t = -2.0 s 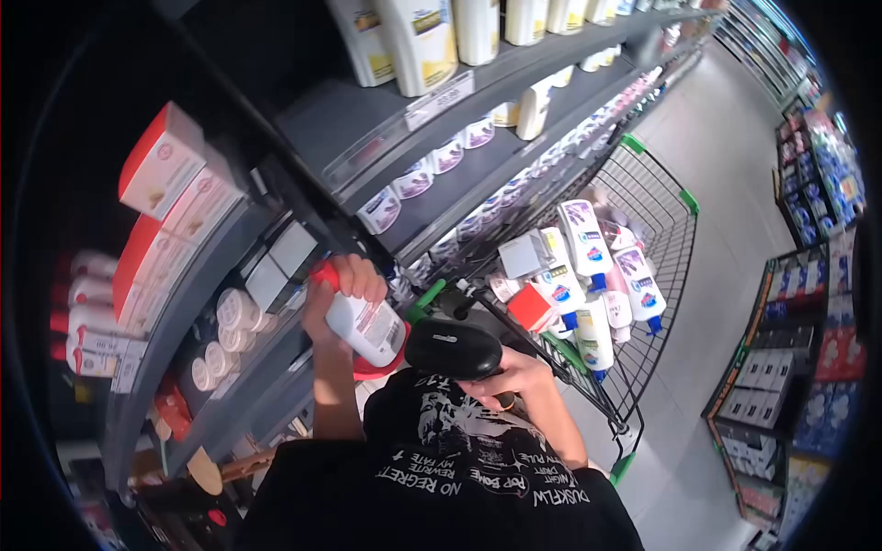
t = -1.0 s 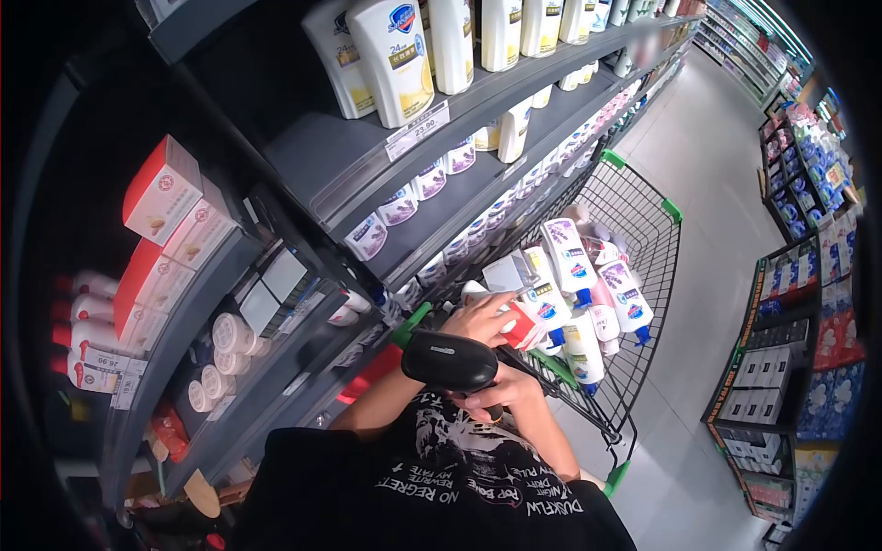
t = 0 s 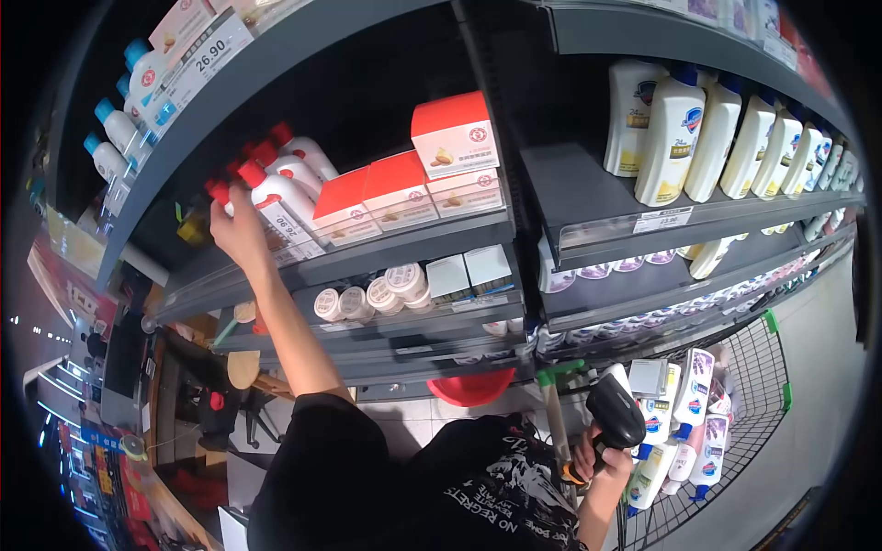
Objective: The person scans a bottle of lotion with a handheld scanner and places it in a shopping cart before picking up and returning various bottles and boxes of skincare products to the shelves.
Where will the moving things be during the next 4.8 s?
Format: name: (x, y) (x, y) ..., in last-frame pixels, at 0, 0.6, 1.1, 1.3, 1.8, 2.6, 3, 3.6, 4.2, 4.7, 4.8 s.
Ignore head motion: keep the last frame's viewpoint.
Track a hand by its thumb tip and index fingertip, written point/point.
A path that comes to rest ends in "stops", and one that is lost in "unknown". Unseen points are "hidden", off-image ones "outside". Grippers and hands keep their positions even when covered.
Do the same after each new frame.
black handheld barcode scanner: (615, 413) (605, 416) (564, 426) (561, 430) (679, 487) (688, 484) (669, 541) (638, 536) stops
white lotion bottle with red cap: (617, 380) (617, 380) (617, 380) (617, 380) (617, 380) (617, 380) (617, 380) (617, 380) (620, 387) (635, 393) (645, 396)
white lotion bottle with red cap: (237, 214) (458, 345) (534, 357) (568, 361) (658, 426) stops
left hand: (236, 181)/(236, 190) (420, 289)/(438, 313) (551, 311)/(547, 328) (590, 365)/(591, 360) (655, 444)/(674, 441) (601, 432)/(609, 427) (598, 430)/(603, 422) (598, 418)/(596, 411) (584, 448)/(591, 444) (581, 449)/(585, 450) (579, 447)/(581, 449)
right hand: (609, 457)/(593, 432) (598, 459)/(582, 418) (561, 469)/(555, 446) (563, 472)/(554, 461) (664, 518)/(665, 492) (686, 498)/(681, 476) (673, 534)/(666, 540) (688, 499)/(699, 501) (610, 411)/(632, 402) (628, 405)/(639, 406) (639, 408)/(640, 406)

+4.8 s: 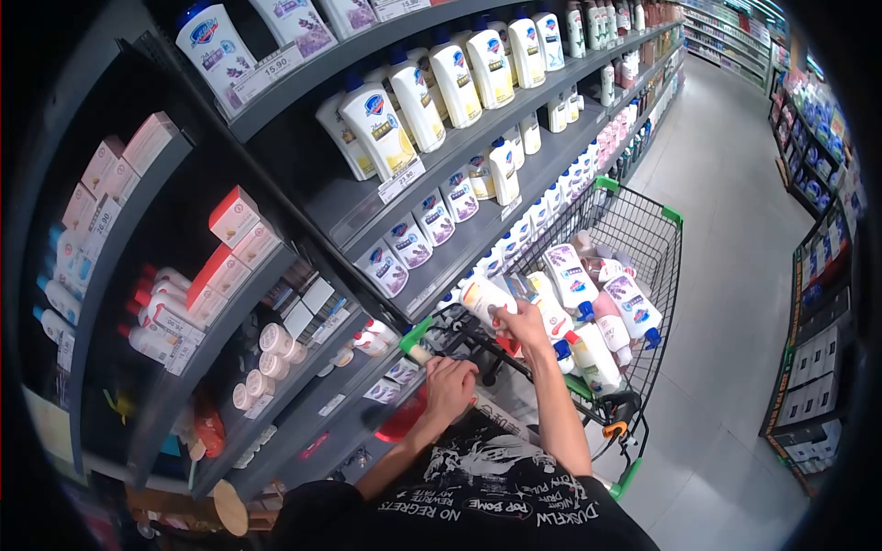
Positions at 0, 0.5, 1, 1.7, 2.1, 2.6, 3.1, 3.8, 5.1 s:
white lotion bottle with red cap: (489, 302) (454, 300) (469, 285) (439, 306) (397, 360) (378, 383) (366, 396) hidden hidden
left hand: (469, 375)/(473, 374) (469, 374)/(472, 373) (473, 368)/(474, 365) (418, 325)/(426, 315) (373, 357)/(387, 348) (380, 390)/(380, 366) (361, 390)/(354, 384) (349, 345)/(332, 347) (444, 341)/(445, 336)
right hand: (492, 313)/(497, 313) (465, 326)/(473, 302) (484, 313)/(485, 284) (448, 334)/(456, 297) (416, 361)/(422, 327) (438, 335)/(435, 328) (446, 334)/(442, 328) (442, 339)/(440, 332) (559, 327)/(561, 333)

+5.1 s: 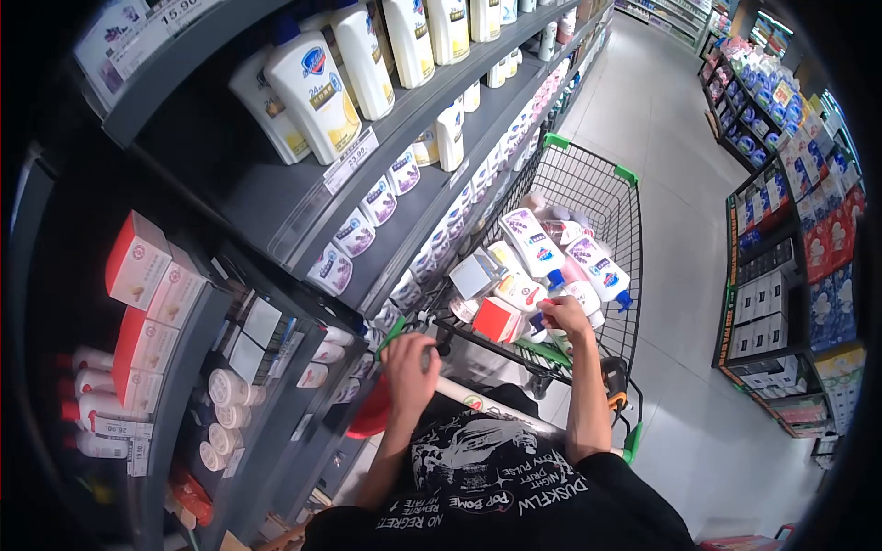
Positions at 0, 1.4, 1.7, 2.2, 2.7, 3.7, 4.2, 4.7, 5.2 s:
white lotion bottle with red cap: (521, 292) (389, 400) (314, 419) (297, 399) stops
pink skincare box with red top: (498, 321) (498, 321) (498, 321) (498, 321) (498, 321) (493, 318) (498, 288) (427, 331) (388, 377)
left hand: (432, 351)/(432, 346) (404, 412)/(387, 390) (328, 413)/(309, 411) (302, 401)/(288, 401) (307, 418)/(297, 418) (461, 354)/(459, 347) (459, 355)/(454, 349) (372, 332)/(383, 322) (404, 393)/(374, 354)
right hand: (538, 305)/(540, 310) (434, 348)/(434, 350) (432, 351)/(430, 352) (430, 355)/(427, 353) (461, 322)/(458, 322) (501, 334)/(488, 295) (506, 307)/(508, 280) (444, 333)/(429, 310) (411, 383)/(395, 352)

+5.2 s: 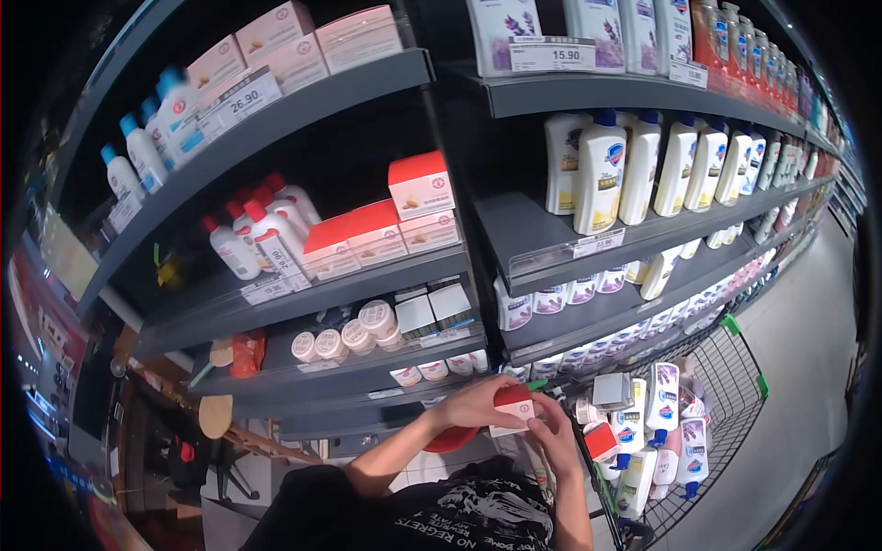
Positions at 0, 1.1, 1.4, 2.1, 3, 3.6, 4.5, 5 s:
pink skincare box with red top: (511, 409) (322, 214) (326, 216) (316, 225) stops
pink skincare box with red top: (601, 442) (601, 442) (601, 442) (601, 442) (615, 436) (533, 406) (351, 160) (356, 171)
left hand: (520, 426)/(517, 386) (316, 249)/(316, 188) (318, 249)/(325, 185) (562, 443)/(568, 438) (556, 441)/(556, 437) (531, 423)/(525, 378) (357, 186)/(346, 123) (363, 186)/(358, 140)
right hand: (526, 425)/(532, 397) (524, 430)/(529, 408) (522, 432)/(527, 410) (615, 419)/(622, 406) (625, 433)/(631, 438) (532, 424)/(540, 399) (536, 422)/(540, 414) (535, 423)/(538, 414)

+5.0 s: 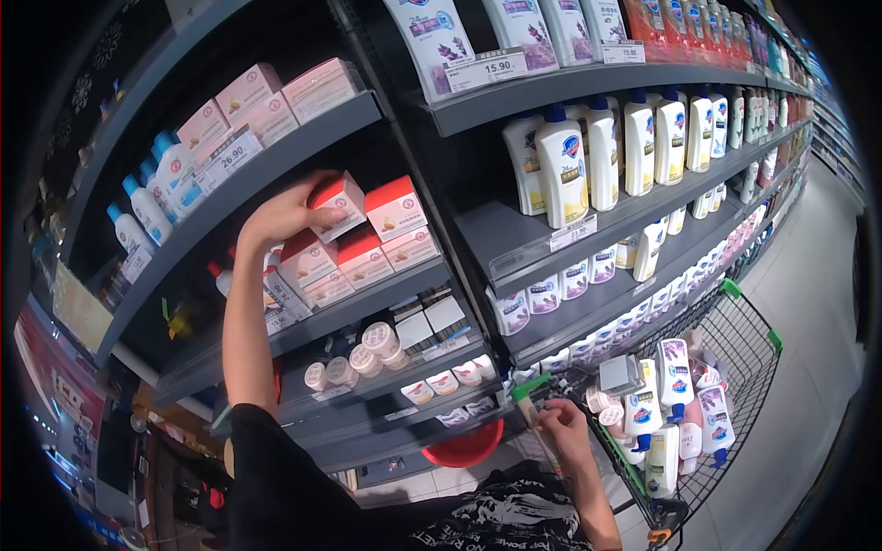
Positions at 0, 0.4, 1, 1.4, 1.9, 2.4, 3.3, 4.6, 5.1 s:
pink skincare box with red top: (336, 205) (353, 229) (356, 231) (351, 241) stops
dark skincare box with silver top: (620, 375) (620, 375) (620, 375) (620, 375) (620, 375) (621, 374) (523, 398) (418, 318) (402, 322)
left hand: (342, 216)/(334, 177) (361, 239)/(357, 200) (387, 221)/(382, 188) (381, 221)/(379, 193) (578, 433)/(577, 431) (578, 432)/(578, 426) (518, 425)/(521, 378) (438, 333)/(424, 296) (628, 391)/(635, 356)
right hand: (542, 414)/(545, 406) (543, 414)/(545, 407) (546, 414)/(546, 406) (548, 413)/(549, 405) (609, 393)/(619, 367) (619, 395)/(634, 361) (524, 427)/(541, 379) (534, 420)/(537, 403) (534, 419)/(538, 405)

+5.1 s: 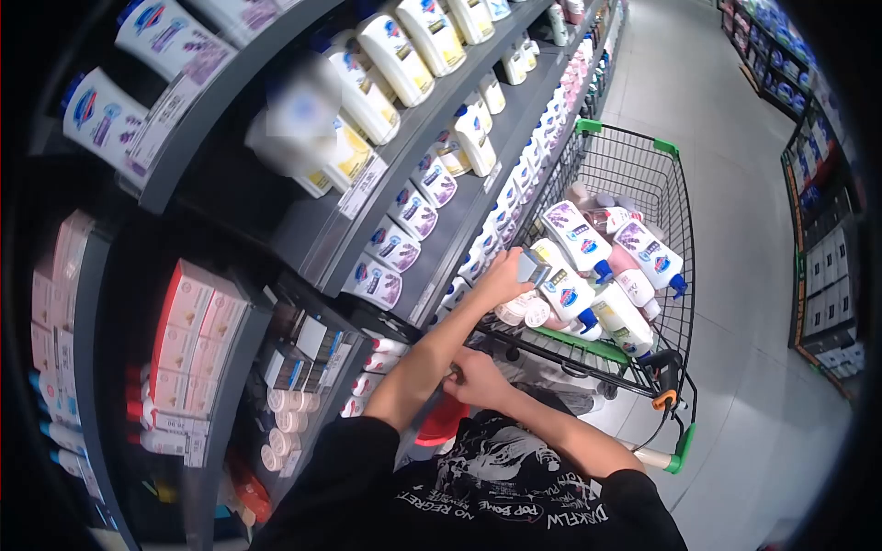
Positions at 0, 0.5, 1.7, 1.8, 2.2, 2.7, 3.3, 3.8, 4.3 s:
dark skincare box with silver top: (529, 270) (533, 266) (343, 339) (326, 333) (301, 348) hidden hidden hidden hidden
left hand: (532, 289)/(517, 251) (535, 284)/(520, 250) (353, 361)/(309, 326) (335, 357)/(292, 322) (299, 330)/(277, 314) (314, 334)/(290, 319) (475, 341)/(472, 341) (471, 338)/(468, 333) (488, 333)/(462, 316)
right hand: (447, 382)/(442, 366) (440, 387)/(434, 369) (445, 384)/(441, 367) (446, 384)/(442, 368) (443, 383)/(441, 368) (444, 381)/(441, 369) (544, 316)/(545, 309) (492, 307)/(517, 290) (498, 295)/(505, 277)

